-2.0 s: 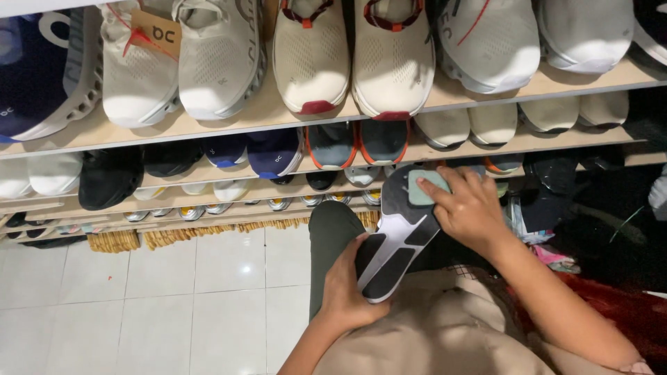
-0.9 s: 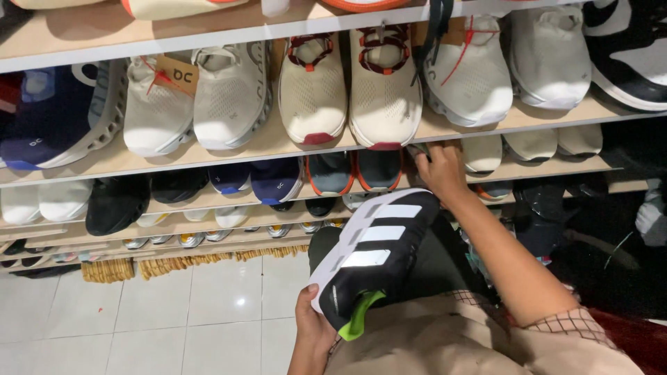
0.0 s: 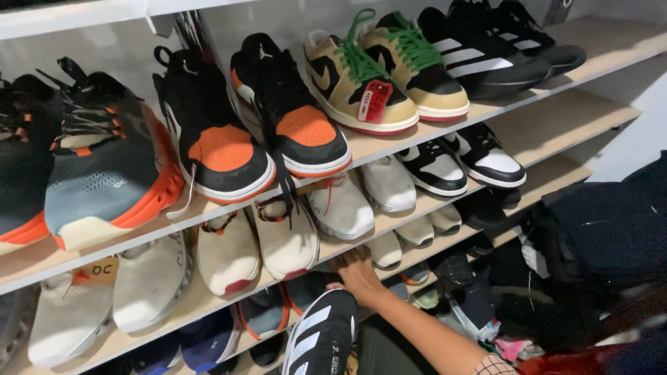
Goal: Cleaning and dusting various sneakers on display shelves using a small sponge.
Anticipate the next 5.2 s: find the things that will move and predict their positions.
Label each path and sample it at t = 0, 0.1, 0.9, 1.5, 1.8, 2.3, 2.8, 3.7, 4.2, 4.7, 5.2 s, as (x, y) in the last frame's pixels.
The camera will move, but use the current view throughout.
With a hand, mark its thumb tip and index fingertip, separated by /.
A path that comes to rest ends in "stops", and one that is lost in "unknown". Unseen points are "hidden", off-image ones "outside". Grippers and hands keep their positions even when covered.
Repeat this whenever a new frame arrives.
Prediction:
black sneaker with white stripes and green heel: hidden hidden (485, 183) outside outside outside outside outside hidden hidden hidden
black striped sneaker with green heel and paper tag: hidden hidden outside outside outside outside outside outside outside (393, 295) (337, 353)
right hand: (333, 289)/(339, 264) (346, 290)/(348, 267) (529, 252)/(585, 254) (617, 28)/outside outside outside outside outside (601, 67)/(647, 32) (465, 261)/(459, 238) (338, 258)/(336, 236)

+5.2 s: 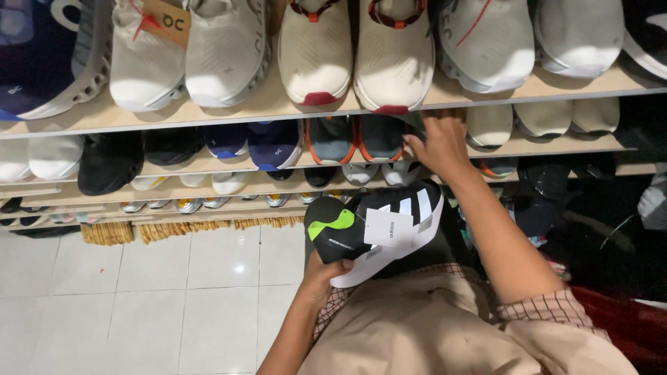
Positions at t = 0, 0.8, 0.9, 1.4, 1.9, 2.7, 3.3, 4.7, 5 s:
black striped sneaker with green heel and paper tag: (373, 229) (430, 224) (429, 221) (416, 222) (404, 214) (405, 208) (409, 216) (359, 192) (365, 190)
small gray-green sponge: (414, 125) (426, 214) (436, 221) (492, 186) (456, 190) (433, 203) (465, 191) (333, 225) (339, 216)
left hand: (345, 265)/(347, 244) (389, 248)/(393, 237) (394, 251)/(396, 231) (385, 241)/(384, 222) (377, 234)/(378, 220) (377, 227)/(380, 219) (381, 234)/(382, 227) (320, 221)/(344, 219) (322, 214)/(332, 213)
right hand: (412, 138)/(421, 113) (437, 245)/(439, 213) (441, 254)/(430, 227) (469, 218)/(462, 194) (454, 218)/(449, 193) (443, 223)/(433, 194) (461, 215)/(452, 187) (348, 243)/(327, 228) (352, 235)/(330, 214)

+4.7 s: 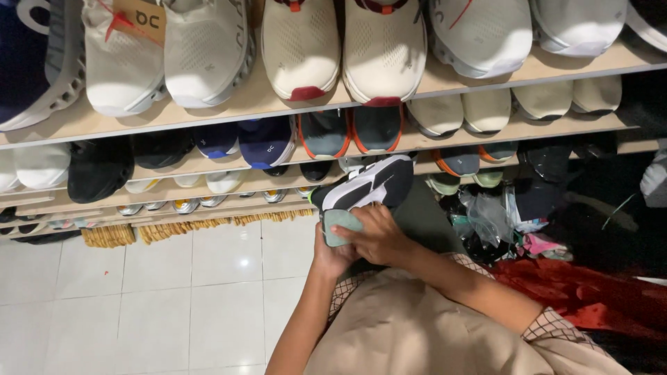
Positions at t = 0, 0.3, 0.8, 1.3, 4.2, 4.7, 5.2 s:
black striped sneaker with green heel and paper tag: (365, 190) (370, 188) (371, 191) (380, 208) hidden hidden (368, 231)
small gray-green sponge: (341, 226) (346, 219) (359, 238) (428, 197) (553, 168) (568, 169) (507, 204)
left hand: (326, 220)/(350, 218) (327, 213)/(337, 211) (344, 203)/(352, 205) (338, 230)/(356, 226) unknown
right hand: (355, 242)/(334, 229) (358, 234)/(336, 213) (373, 250)/(348, 225) (414, 225)/(419, 195) (570, 154)/(562, 160) (587, 161)/(583, 163) (526, 193)/(517, 193)

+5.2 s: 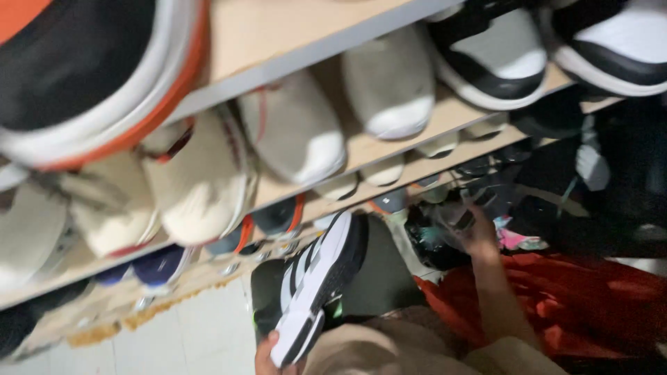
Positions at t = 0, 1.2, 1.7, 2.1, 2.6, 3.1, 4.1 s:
black striped sneaker with green heel and paper tag: (318, 283) (268, 330) (275, 324) (254, 326) (267, 324) (271, 317) (263, 319)
small gray-green sponge: (456, 217) (279, 282) (279, 308) (320, 220) (269, 285) (286, 234) (274, 272)
left hand: (273, 334)/(297, 324) (271, 370)/(245, 347) (273, 373)/(260, 346) outside/(234, 369) outside/(268, 369) (269, 374)/(271, 364) outside/(264, 358)
right hand: (472, 203)/(465, 202) (294, 299)/(271, 283) (295, 312)/(269, 298) (323, 232)/(317, 215) (288, 295)/(255, 293) (297, 247)/(276, 234) (292, 286)/(263, 274)

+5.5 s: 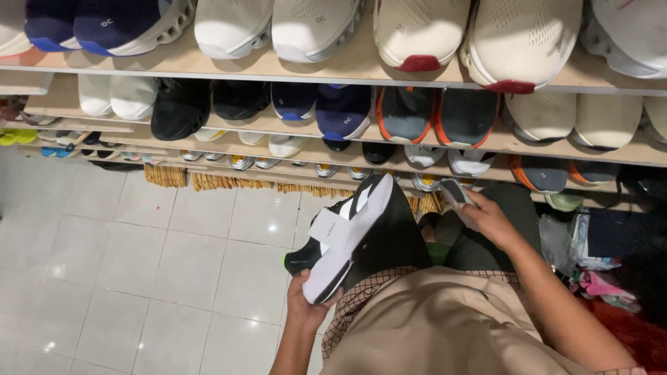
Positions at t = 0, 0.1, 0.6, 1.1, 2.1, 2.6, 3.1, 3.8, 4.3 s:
black striped sneaker with green heel and paper tag: (344, 237) (357, 233) (393, 217) (405, 211) (401, 221) (404, 222) (393, 211) (382, 220) (385, 219)
small gray-green sponge: (457, 200) (467, 188) (449, 186) (412, 232) (480, 167) (507, 159) (461, 198) (414, 229) (458, 166)
left hand: (310, 271)/(318, 257) (308, 267)/(329, 259) (343, 249)/(373, 245) (346, 247)/(377, 245) (339, 257)/(375, 253) (337, 257)/(372, 250) (338, 251)/(369, 242) (355, 267)/(351, 238) (328, 256)/(357, 248)
right hand: (464, 208)/(458, 189) (472, 205)/(472, 178) (449, 205)/(439, 178) (419, 245)/(398, 236) (477, 191)/(478, 157) (499, 181)/(513, 144) (453, 217)/(463, 186) (424, 239)/(403, 225) (463, 173)/(454, 148)

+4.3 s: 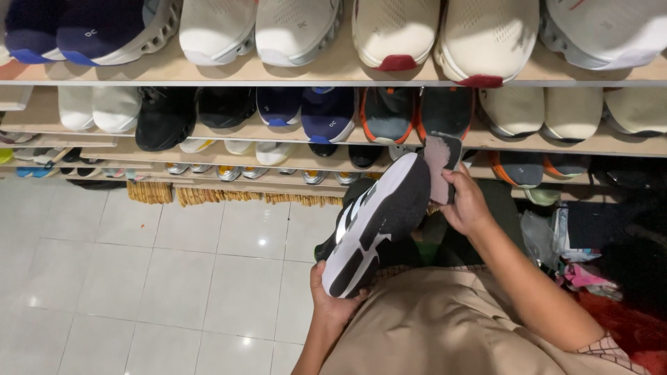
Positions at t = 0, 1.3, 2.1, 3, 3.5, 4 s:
black striped sneaker with green heel and paper tag: (375, 222) (383, 213) (389, 242) (381, 206) (453, 203) (590, 198)
small gray-green sponge: (441, 167) (375, 264) (433, 187) (395, 257) (440, 232) outside
left hand: (321, 261)/(350, 251) (332, 250)/(359, 241) (365, 282)/(358, 256) (331, 253)/(362, 242) unknown
right hand: (446, 172)/(436, 149) (393, 282)/(374, 261) (443, 208)/(433, 185) (414, 263)/(396, 245) (449, 222)/(456, 207) outside

